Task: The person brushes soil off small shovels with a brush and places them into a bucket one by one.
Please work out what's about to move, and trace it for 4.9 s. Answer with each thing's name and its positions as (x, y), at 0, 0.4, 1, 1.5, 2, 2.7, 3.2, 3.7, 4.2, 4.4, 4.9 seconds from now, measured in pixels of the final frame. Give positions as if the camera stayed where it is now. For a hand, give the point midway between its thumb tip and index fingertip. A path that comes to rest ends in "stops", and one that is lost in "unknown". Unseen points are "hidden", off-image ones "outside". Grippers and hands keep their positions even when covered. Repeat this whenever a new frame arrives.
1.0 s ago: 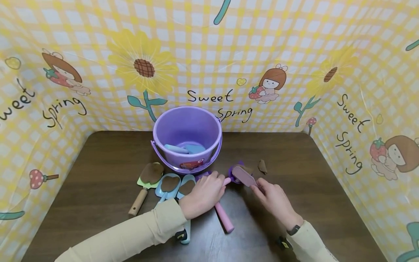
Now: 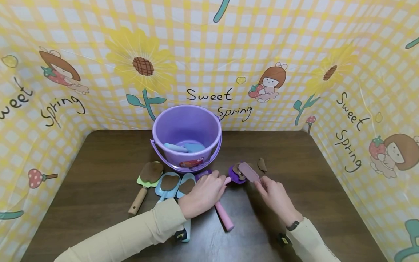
pink scrub brush: (251, 175) (248, 178) (254, 173) (246, 179) (247, 176) (246, 177) (247, 176) (255, 171) (257, 170) (247, 174) (260, 169)
right hand: (249, 184) (246, 187) (251, 183) (246, 187) (247, 185) (245, 187) (246, 185) (252, 182) (253, 180) (247, 184) (257, 179)

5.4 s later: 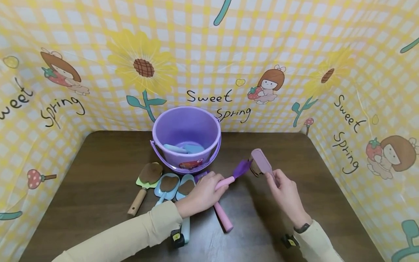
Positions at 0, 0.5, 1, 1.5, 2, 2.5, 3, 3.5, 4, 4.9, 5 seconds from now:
pink scrub brush: (264, 165) (256, 169) (250, 170) (250, 169) (253, 169) (260, 168) (261, 165) (265, 166) (262, 167) (264, 170) (264, 171)
purple shovel with pink handle: (234, 178) (236, 178) (235, 177) (234, 176) (232, 176) (233, 177) (234, 179) (231, 174) (197, 137) (186, 148) (187, 149)
left hand: (219, 184) (219, 183) (217, 182) (216, 182) (216, 184) (216, 184) (218, 185) (213, 177) (182, 141) (176, 143) (176, 144)
right hand: (260, 177) (253, 180) (248, 181) (248, 181) (250, 181) (255, 180) (259, 177) (262, 177) (260, 178) (262, 181) (263, 182)

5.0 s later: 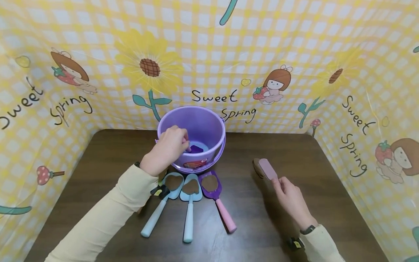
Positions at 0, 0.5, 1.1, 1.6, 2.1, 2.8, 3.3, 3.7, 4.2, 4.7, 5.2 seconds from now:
pink scrub brush: (269, 172) (269, 171) (268, 172) (264, 175) (262, 176) (262, 174) (262, 175) (260, 176) (251, 179) (244, 182) (246, 177)
purple shovel with pink handle: (218, 201) (218, 201) (218, 201) (218, 201) (218, 201) (217, 199) (219, 199) (220, 199) (222, 182) (225, 180) (226, 179)
left hand: (181, 144) (180, 139) (174, 134) (191, 152) (212, 188) (223, 211) (222, 213) (212, 206) (210, 187) stops
right hand: (267, 183) (267, 183) (266, 184) (262, 187) (260, 186) (260, 185) (259, 186) (258, 186) (250, 188) (245, 192) (247, 187)

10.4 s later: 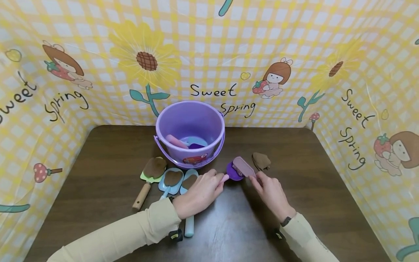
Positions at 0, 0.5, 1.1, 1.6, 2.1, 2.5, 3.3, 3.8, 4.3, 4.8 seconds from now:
pink scrub brush: (247, 170) (249, 168) (248, 171) (246, 173) (251, 170) (256, 168) (247, 173) (249, 170) (250, 169) (242, 173)
right hand: (245, 179) (247, 180) (248, 181) (246, 183) (250, 179) (254, 178) (248, 181) (248, 181) (248, 179) (242, 183)

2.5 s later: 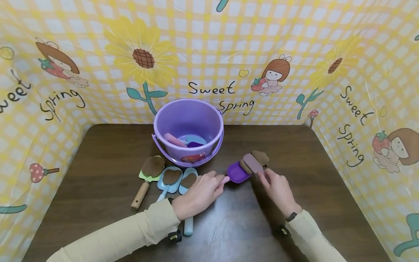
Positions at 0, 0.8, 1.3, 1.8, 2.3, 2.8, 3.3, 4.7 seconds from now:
pink scrub brush: (255, 166) (246, 171) (248, 168) (249, 167) (241, 171) (252, 162) (253, 162) (245, 166)
right hand: (253, 176) (247, 179) (247, 179) (247, 177) (241, 181) (250, 173) (252, 172) (242, 177)

